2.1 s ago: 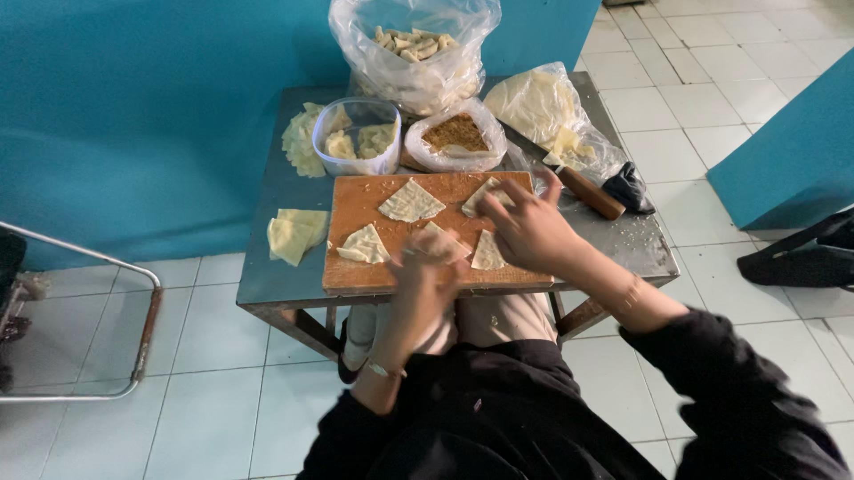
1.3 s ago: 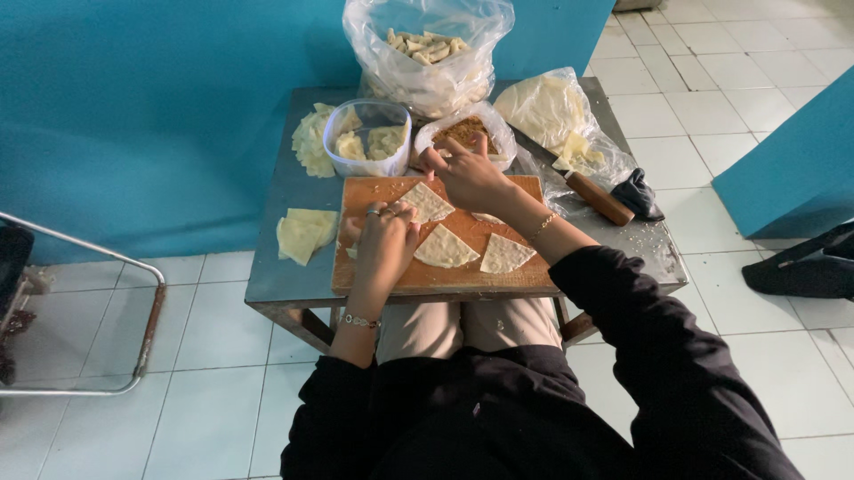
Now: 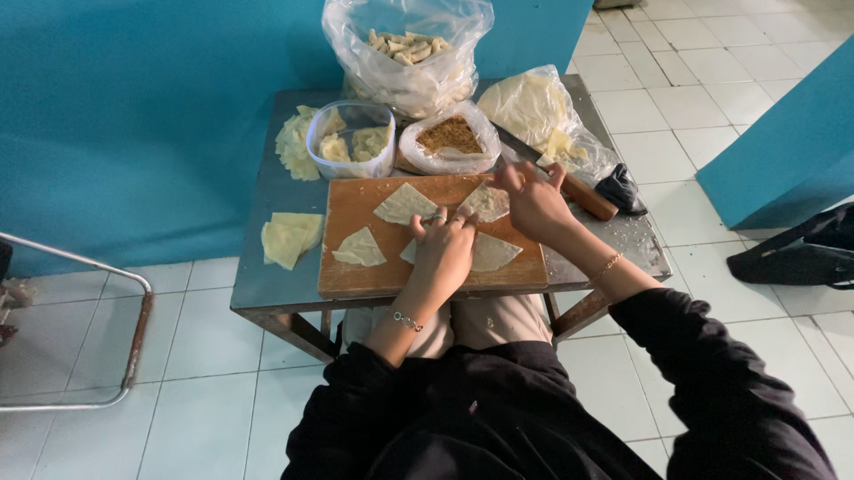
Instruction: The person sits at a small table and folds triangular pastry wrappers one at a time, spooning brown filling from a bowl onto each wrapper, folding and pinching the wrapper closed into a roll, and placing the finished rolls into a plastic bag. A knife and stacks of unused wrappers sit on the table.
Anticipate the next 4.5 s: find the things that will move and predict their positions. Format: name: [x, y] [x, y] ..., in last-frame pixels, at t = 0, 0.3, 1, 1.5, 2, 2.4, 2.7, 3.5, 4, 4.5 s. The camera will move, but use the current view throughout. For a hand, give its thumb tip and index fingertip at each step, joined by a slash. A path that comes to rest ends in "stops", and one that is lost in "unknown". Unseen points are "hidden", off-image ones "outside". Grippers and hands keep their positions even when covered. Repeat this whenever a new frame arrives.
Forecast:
white plastic spoon: [458, 155] [458, 155] [458, 155] [458, 155] [458, 155] [458, 155] [458, 155] [465, 148] [477, 140] [474, 215]
left hand: [470, 236]/[474, 218] [464, 235]/[474, 215] [474, 235]/[474, 219] [476, 234]/[476, 217] [470, 238]/[465, 233] [472, 235]/[473, 217] [455, 235]/[453, 224] [412, 255]/[405, 252] [405, 251]/[400, 253] [400, 254]/[401, 233]
right hand: [519, 198]/[503, 177] [520, 197]/[492, 176] [521, 184]/[501, 168] [523, 200]/[499, 174] [519, 200]/[493, 180] [522, 201]/[501, 186] [484, 148]/[493, 147] [482, 144]/[478, 143] [502, 135]/[501, 138] [509, 209]/[503, 209]

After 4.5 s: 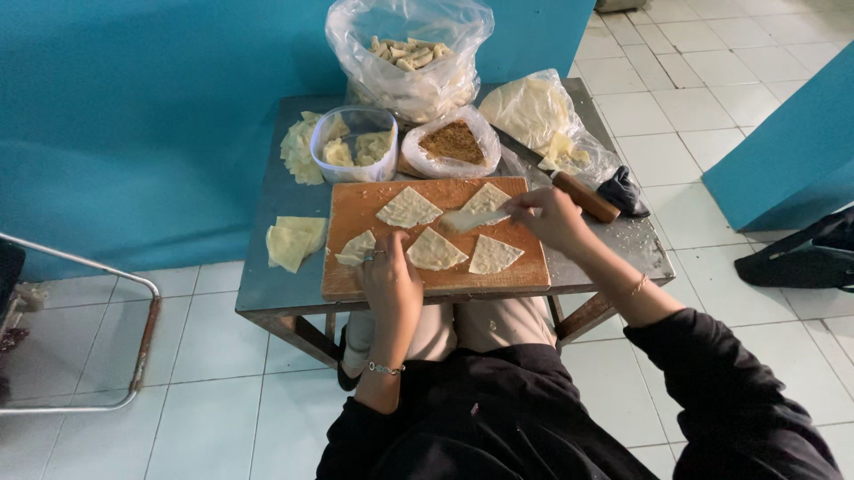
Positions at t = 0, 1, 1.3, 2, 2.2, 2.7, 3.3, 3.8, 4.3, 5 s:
white plastic spoon: [476, 219] [461, 237] [467, 234] [514, 241] [511, 247] [511, 252] [516, 249] [476, 144] [464, 156] [464, 156]
left hand: [403, 258]/[404, 237] [406, 280]/[429, 244] [420, 270]/[409, 249] [423, 254]/[407, 251] [416, 253]/[412, 255] [402, 247]/[410, 236] [404, 253]/[395, 251] [408, 261]/[398, 260] [403, 255]/[404, 251] [418, 245]/[418, 222]
right hand: [511, 212]/[506, 213] [494, 230]/[487, 225] [498, 229]/[493, 223] [555, 241]/[545, 233] [562, 247]/[549, 243] [566, 260]/[546, 251] [565, 256]/[552, 250] [470, 190]/[473, 175] [453, 262]/[459, 249] [448, 258]/[452, 209]

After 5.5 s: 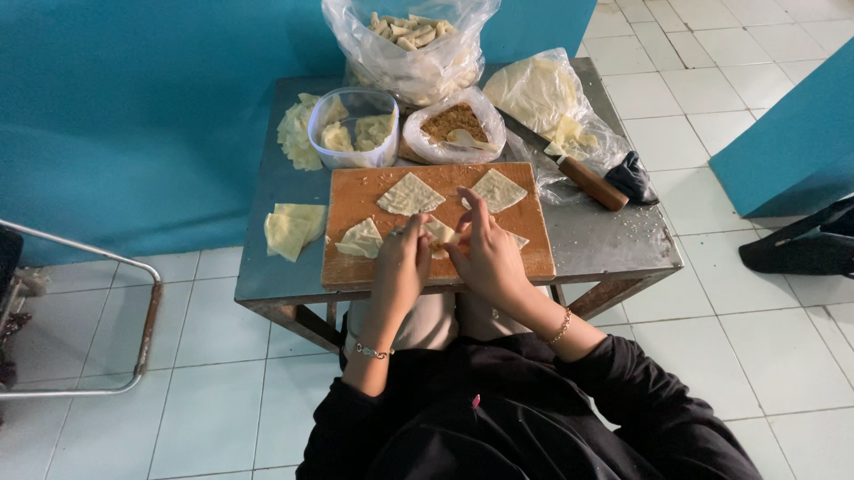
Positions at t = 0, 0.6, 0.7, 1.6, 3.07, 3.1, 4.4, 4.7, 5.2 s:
left hand: [424, 235]/[427, 214] [424, 253]/[433, 228] [424, 253]/[433, 228] [432, 252]/[439, 238] [427, 237]/[427, 233] [427, 237]/[428, 233] [424, 229]/[420, 218] [434, 240]/[414, 234] [417, 228]/[419, 226]
right hand: [450, 247]/[464, 190] [455, 244]/[472, 190] [448, 241]/[465, 188] [466, 236]/[452, 185] [445, 239]/[441, 231] [446, 238]/[441, 231] [439, 237]/[436, 230] [439, 245]/[439, 232] [429, 240]/[437, 228]

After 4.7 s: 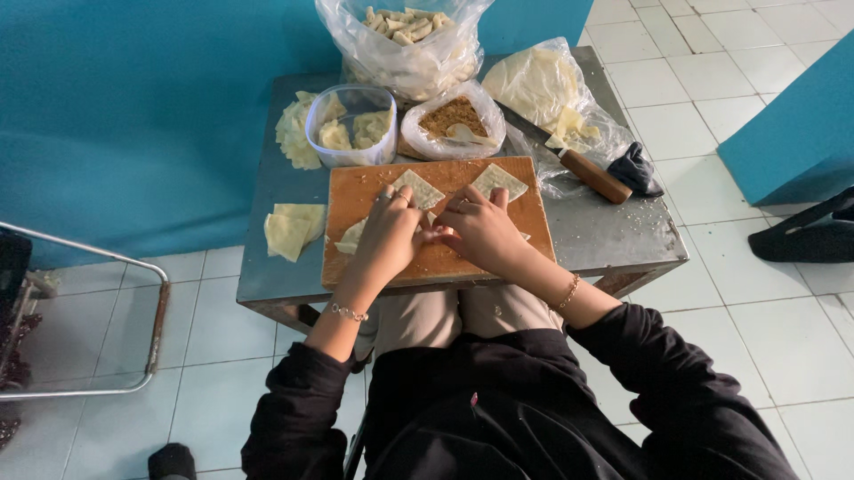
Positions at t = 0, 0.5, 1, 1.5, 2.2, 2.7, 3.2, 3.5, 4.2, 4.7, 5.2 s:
triangular pastry wrapper: [431, 225] [428, 222] [426, 216] [425, 208] [432, 207] [430, 178] outside hidden hidden hidden hidden
left hand: [436, 236]/[416, 231] [419, 224]/[421, 222] [425, 224]/[417, 218] [418, 220]/[419, 213] [416, 217]/[429, 205] [353, 218]/[353, 204] [438, 254]/[428, 245] [474, 262]/[457, 250] [484, 250]/[478, 254] [492, 235]/[487, 238] [479, 257]/[471, 238]
right hand: [441, 241]/[441, 227] [431, 237]/[438, 224] [442, 232]/[431, 222] [445, 224]/[434, 210] [448, 214]/[435, 204] [444, 184]/[438, 170] [453, 17]/outside [527, 193]/[529, 184] [517, 241]/[526, 234] [516, 244]/[521, 239] [514, 241]/[534, 210]

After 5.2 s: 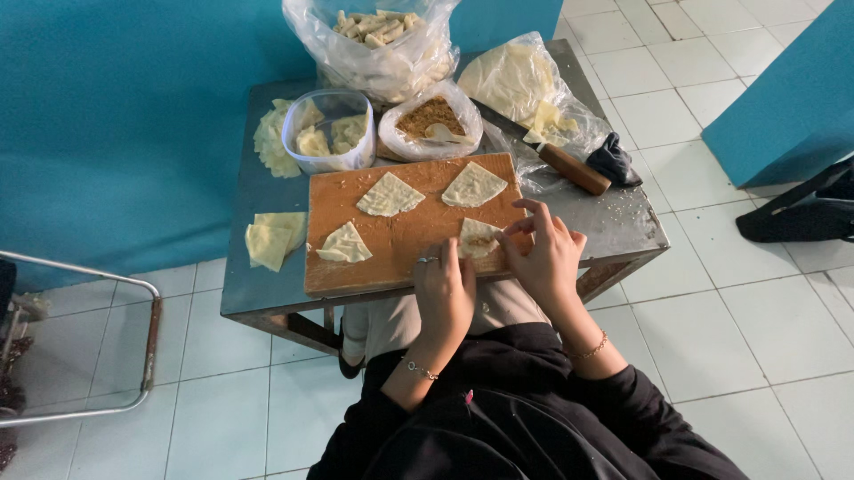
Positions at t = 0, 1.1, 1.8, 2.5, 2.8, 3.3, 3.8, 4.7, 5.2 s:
triangular pastry wrapper: [478, 239] [482, 233] [480, 231] [479, 230] [479, 231] [479, 230] [471, 229] [474, 224] [466, 220]
left hand: [467, 255]/[457, 237] [483, 258]/[484, 229] [476, 251]/[485, 228] [482, 237]/[474, 226] [482, 235]/[469, 225] [469, 245]/[469, 236] [477, 235]/[467, 235] [478, 236]/[462, 235] [465, 227]/[457, 225]
right hand: [501, 237]/[518, 205] [498, 236]/[514, 197] [491, 232]/[492, 184] [489, 237]/[485, 199] [491, 235]/[484, 217] [492, 248]/[487, 228] [487, 235]/[482, 229] stops

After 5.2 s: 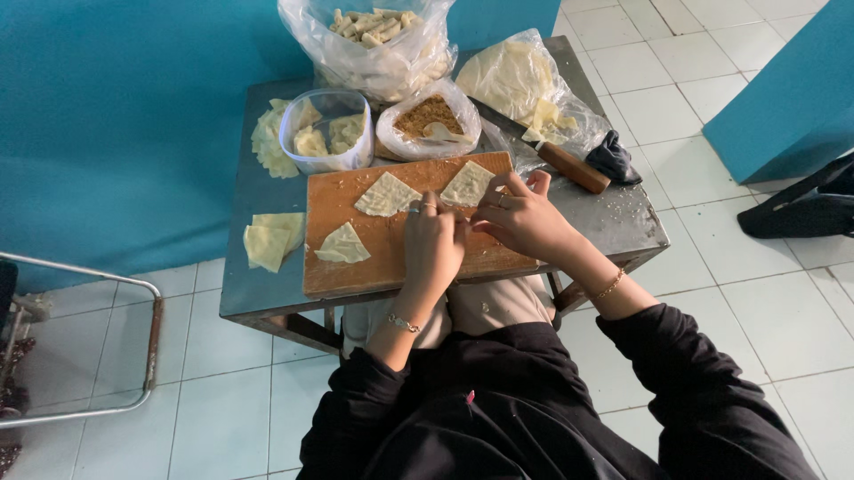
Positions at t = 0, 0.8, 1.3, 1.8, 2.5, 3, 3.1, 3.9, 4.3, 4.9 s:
white plastic spoon: [443, 132] [443, 132] [443, 132] [443, 132] [447, 134] [448, 134] [447, 135] [429, 174] [372, 229] [357, 244]
left hand: [464, 226]/[457, 224] [450, 223]/[453, 210] [369, 238]/[362, 228] [330, 246]/[321, 247] [340, 252]/[321, 254] [337, 246]/[328, 233] [335, 247]/[327, 234] [336, 257]/[326, 251] [330, 256]/[318, 248] [329, 261]/[312, 245]
right hand: [480, 232]/[479, 223] [490, 217]/[466, 210] [468, 209]/[459, 199] unknown

